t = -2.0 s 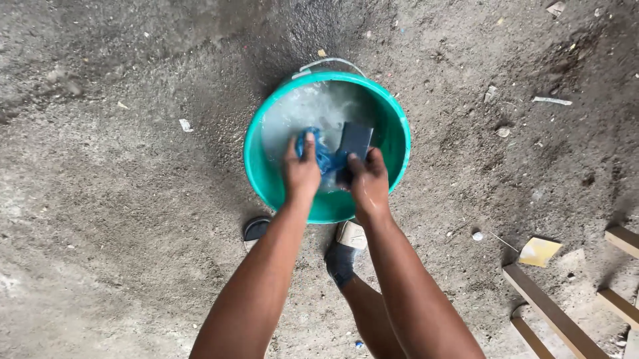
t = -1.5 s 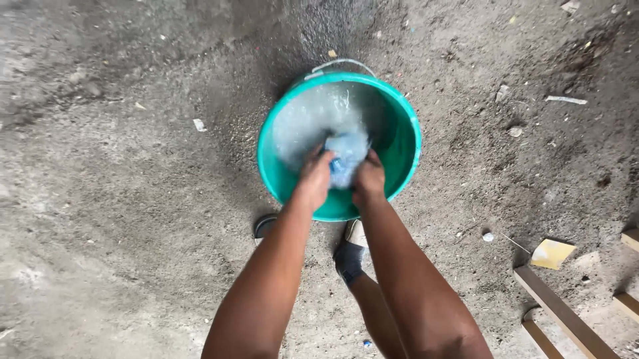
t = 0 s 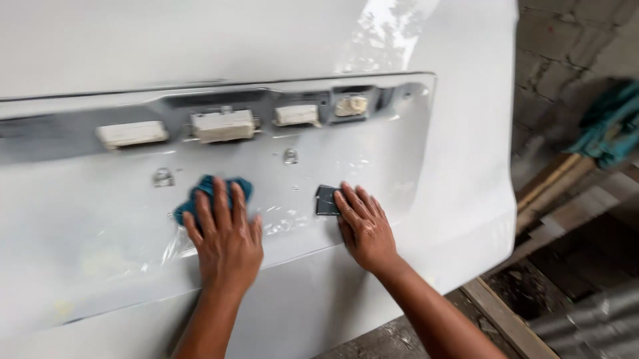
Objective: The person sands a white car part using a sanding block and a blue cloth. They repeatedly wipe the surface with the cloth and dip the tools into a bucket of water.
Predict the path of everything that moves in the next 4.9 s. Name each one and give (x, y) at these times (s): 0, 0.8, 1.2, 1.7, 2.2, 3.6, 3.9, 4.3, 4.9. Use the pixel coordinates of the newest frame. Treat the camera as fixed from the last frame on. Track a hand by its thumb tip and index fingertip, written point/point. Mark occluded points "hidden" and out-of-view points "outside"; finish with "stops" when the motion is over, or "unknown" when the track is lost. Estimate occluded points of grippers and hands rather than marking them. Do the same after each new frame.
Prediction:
blue cloth: (214, 199) (346, 141) (203, 236) (217, 225) (220, 225) (213, 226) (214, 228) (214, 229) (222, 228)
dark gray sanding block: (334, 201) (390, 122) (365, 143) (355, 140) (302, 215) (321, 207) (302, 229) (306, 186) (324, 142)
left hand: (260, 220)/(235, 187) (375, 173)/(354, 131) (268, 238)/(208, 214) (270, 236)/(230, 204) (268, 235)/(231, 204) (258, 235)/(225, 202) (255, 237)/(222, 205) (256, 238)/(224, 207) (262, 235)/(230, 206)
right hand: (344, 218)/(345, 188) (394, 143)/(396, 115) (344, 185)/(351, 139) (329, 201)/(321, 158) (309, 247)/(291, 200) (327, 247)/(306, 201) (310, 250)/(299, 199) (298, 222)/(298, 167) (305, 206)/(297, 157)

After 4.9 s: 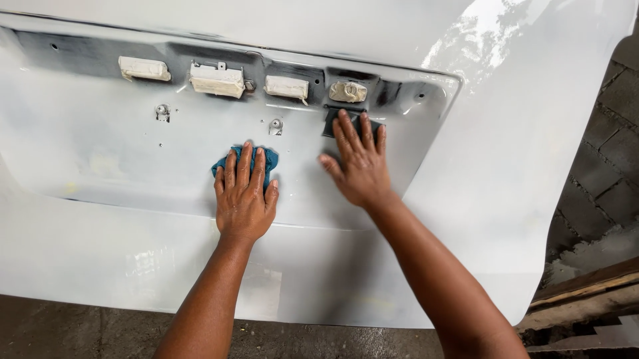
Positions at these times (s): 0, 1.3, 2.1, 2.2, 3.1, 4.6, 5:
blue cloth: (247, 164) (250, 163) (250, 163) (248, 161) (228, 164) (249, 191) (28, 135)
dark gray sanding block: (352, 126) (358, 194) (327, 198) (328, 197) (284, 184) (299, 159) (323, 178)
left hand: (274, 183)/(260, 151) (277, 183)/(263, 151) (277, 183)/(264, 149) (277, 183)/(263, 149) (251, 184)/(240, 150) (262, 212)/(263, 179) (64, 159)/(59, 123)
right hand: (311, 173)/(326, 131) (345, 226)/(349, 184) (315, 239)/(313, 196) (317, 247)/(308, 204) (276, 219)/(277, 181) (277, 190)/(291, 156) (282, 181)/(324, 160)

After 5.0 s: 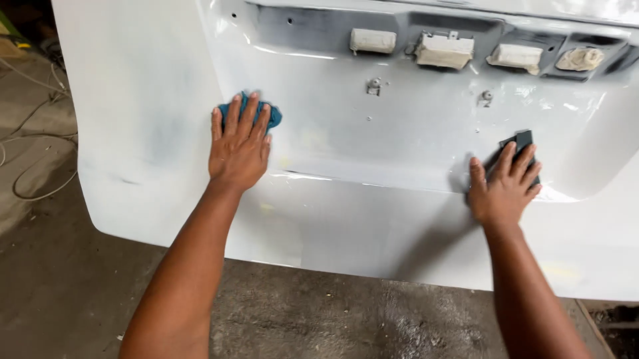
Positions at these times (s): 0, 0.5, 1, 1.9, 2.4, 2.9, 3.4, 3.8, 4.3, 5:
blue cloth: (248, 114) (251, 120) (251, 121) (259, 127) (271, 137) (272, 133) (272, 136) (271, 137) (268, 135) (276, 133)
dark gray sanding block: (517, 156) (380, 168) (388, 142) (398, 116) (419, 107) (371, 118) (382, 106) (379, 103) (348, 149) (357, 136)
left hand: (272, 136)/(270, 102) (273, 149)/(272, 118) (280, 148)/(274, 112) (295, 155)/(277, 115) (310, 163)/(290, 123) (307, 160)/(289, 120) (310, 160)/(291, 120) (306, 163)/(288, 125) (302, 163)/(284, 125) (308, 160)/(291, 123)
right hand: (471, 159)/(509, 138) (353, 200)/(369, 167) (356, 174)/(384, 136) (373, 152)/(396, 109) (367, 155)/(378, 115) (350, 151)/(366, 108) (361, 137)/(379, 101) (346, 146)/(359, 110) (341, 178)/(354, 140) (335, 183)/(340, 142)

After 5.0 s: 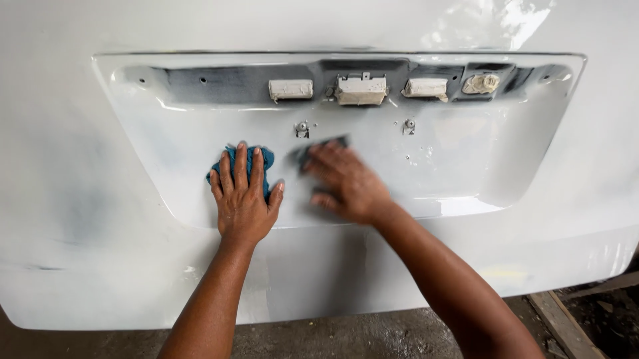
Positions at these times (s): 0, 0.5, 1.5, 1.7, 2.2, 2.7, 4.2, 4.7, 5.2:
blue cloth: (242, 165) (237, 163) (175, 145) (147, 147) (102, 160) (137, 153) (292, 56) (421, 51) (254, 42)
dark gray sanding block: (323, 153) (436, 159) (322, 157) (248, 165) (219, 119) (250, 148) (388, 64) (468, 67) (459, 64)
left hand: (280, 184)/(255, 151) (279, 183)/(251, 149) (208, 167)/(194, 135) (177, 168)/(165, 135) (134, 171)/(109, 143) (172, 166)/(148, 138) (311, 76)/(295, 48) (434, 77)/(441, 45) (298, 61)/(268, 29)
right hand: (312, 202)/(308, 161) (389, 192)/(408, 159) (302, 204)/(310, 164) (232, 215)/(236, 171) (194, 166)/(201, 126) (250, 173)/(231, 155) (358, 106)/(372, 67) (455, 88)/(459, 70) (442, 84)/(449, 63)

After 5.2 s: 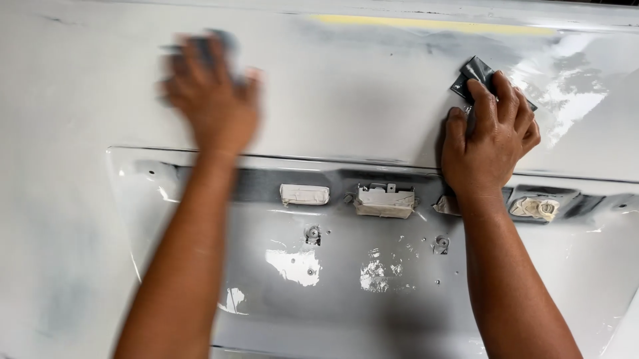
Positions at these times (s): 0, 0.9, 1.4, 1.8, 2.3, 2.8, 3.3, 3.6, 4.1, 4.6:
blue cloth: (202, 56) (108, 118) (83, 114) (80, 108) (79, 108) (84, 106) (86, 111) (89, 110) (74, 104) (58, 86)
dark gray sanding block: (486, 87) (214, 137) (324, 106) (367, 93) (323, 55) (263, 41) (207, 53) (166, 32) (387, 94) (388, 118)
left hand: (264, 79)/(222, 39) (137, 132)/(114, 103) (128, 133)/(103, 97) (121, 128)/(97, 92) (119, 128)/(98, 93) (123, 127)/(101, 91) (126, 134)/(102, 97) (125, 131)/(103, 95) (118, 125)/(93, 88) (101, 112)/(76, 73)
right hand: (460, 114)/(471, 85) (195, 182)/(204, 133) (288, 149)/(305, 111) (316, 106)/(348, 74) (275, 84)/(301, 42) (226, 83)/(241, 43) (183, 99)/(197, 56) (143, 70)/(168, 31) (326, 104)/(367, 67) (322, 130)/(353, 98)

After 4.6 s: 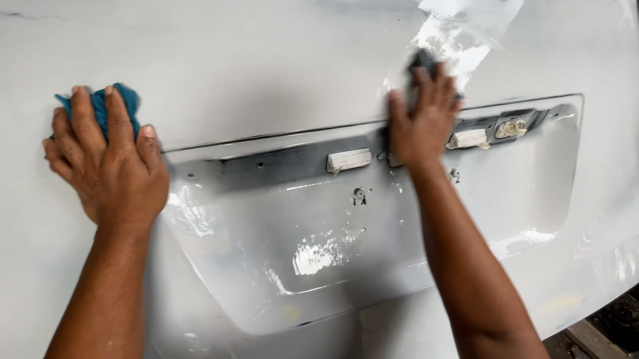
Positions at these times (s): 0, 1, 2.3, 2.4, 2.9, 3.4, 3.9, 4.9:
blue cloth: (98, 112) (359, 110) (309, 44) (224, 52) (160, 207) (197, 266) (85, 179) (345, 257)
dark gray sanding block: (431, 76) (476, 96) (460, 97) (461, 98) (439, 115) (241, 172) (321, 223) (424, 239)
left hand: (152, 133)/(113, 96) (377, 136)/(371, 102) (326, 71)/(320, 39) (261, 72)/(236, 43) (203, 210)/(177, 186) (235, 279)/(217, 246) (167, 203)/(131, 157) (379, 276)/(371, 242)
right hand: (373, 102)/(392, 71) (453, 118)/(458, 95) (441, 124)/(444, 99) (440, 126)/(445, 101) (417, 145)/(417, 117) (266, 191)/(231, 181) (318, 262)/(308, 235) (436, 258)/(416, 242)

